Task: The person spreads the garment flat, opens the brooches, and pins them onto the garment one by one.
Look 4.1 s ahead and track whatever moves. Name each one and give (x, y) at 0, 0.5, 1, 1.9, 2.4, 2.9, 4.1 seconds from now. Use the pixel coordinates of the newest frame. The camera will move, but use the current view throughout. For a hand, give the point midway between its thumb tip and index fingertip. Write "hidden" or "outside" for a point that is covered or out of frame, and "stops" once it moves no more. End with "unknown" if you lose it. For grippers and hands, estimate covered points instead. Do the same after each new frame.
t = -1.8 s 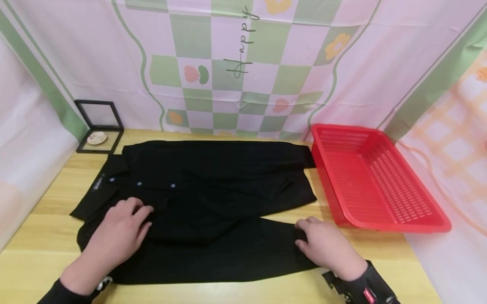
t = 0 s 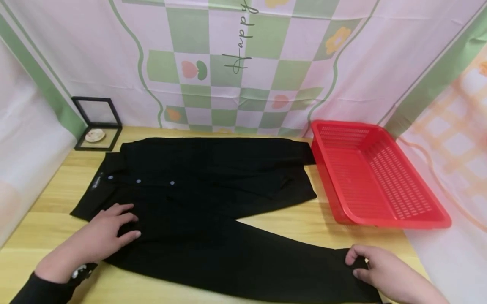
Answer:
left hand: (150, 229) (157, 220) (165, 217) (162, 218) (179, 214) (185, 221) (151, 229)
right hand: (360, 268) (339, 246) (276, 197) (308, 175) (310, 181) (316, 188) (311, 266)

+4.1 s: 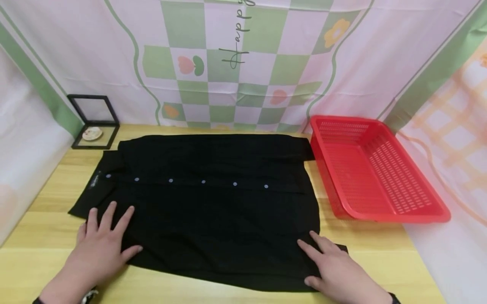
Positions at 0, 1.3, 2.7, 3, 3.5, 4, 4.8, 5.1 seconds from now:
left hand: (150, 227) (100, 229) (150, 215) (149, 206) (158, 181) stops
right hand: (310, 262) (310, 261) (295, 214) (300, 193) (307, 185) (300, 175) (300, 140) (300, 138)

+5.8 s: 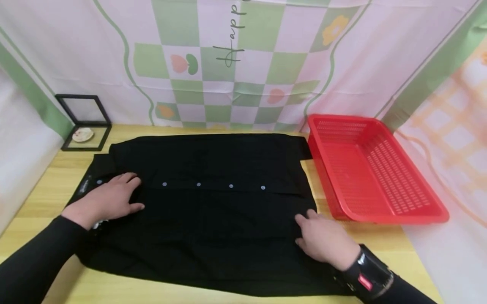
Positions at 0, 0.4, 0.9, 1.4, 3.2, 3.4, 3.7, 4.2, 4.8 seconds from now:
right hand: (306, 229) (311, 234) (293, 214) (293, 214) (293, 215) (294, 226) (294, 245) (295, 250) (296, 249)

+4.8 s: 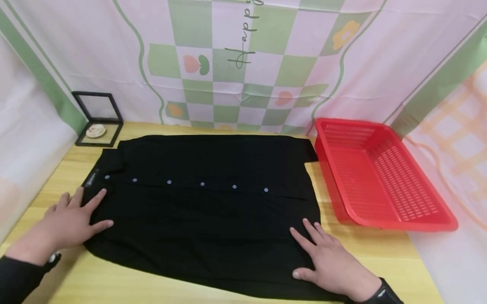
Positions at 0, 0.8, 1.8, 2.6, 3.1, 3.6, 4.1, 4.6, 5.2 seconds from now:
left hand: (121, 205) (148, 266) (144, 256) (114, 231) (104, 229) (96, 224) (83, 226) (74, 231) (135, 187)
right hand: (300, 251) (315, 286) (318, 285) (314, 282) stops

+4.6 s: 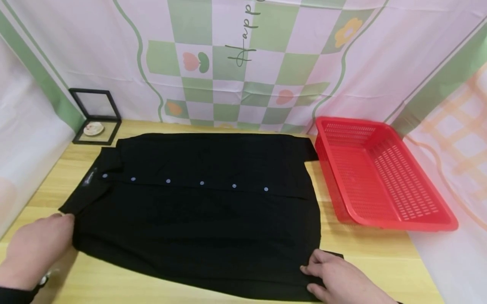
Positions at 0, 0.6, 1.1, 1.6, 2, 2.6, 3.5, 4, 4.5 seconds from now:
left hand: (72, 230) (134, 187) (141, 182) (139, 159) (140, 157) (140, 155) (144, 182) (160, 193) (159, 194)
right hand: (314, 282) (313, 279) (313, 280) (312, 280) (312, 280) (312, 279) (307, 268) (283, 203) (282, 206)

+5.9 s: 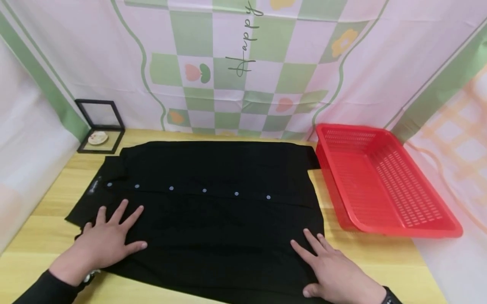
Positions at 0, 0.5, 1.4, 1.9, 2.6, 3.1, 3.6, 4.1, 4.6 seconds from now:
round cream brooch: (97, 138) (97, 138) (97, 138) (100, 136) (102, 136) (104, 137) (107, 133) (134, 128) (166, 133)
left hand: (156, 225) (140, 189) (105, 140) (107, 138) (109, 141) (112, 141) (119, 134) (148, 129) (179, 133)
right hand: (305, 268) (306, 248) (302, 245) (304, 247) (306, 250) (307, 252) (305, 251) (301, 243) (288, 227)

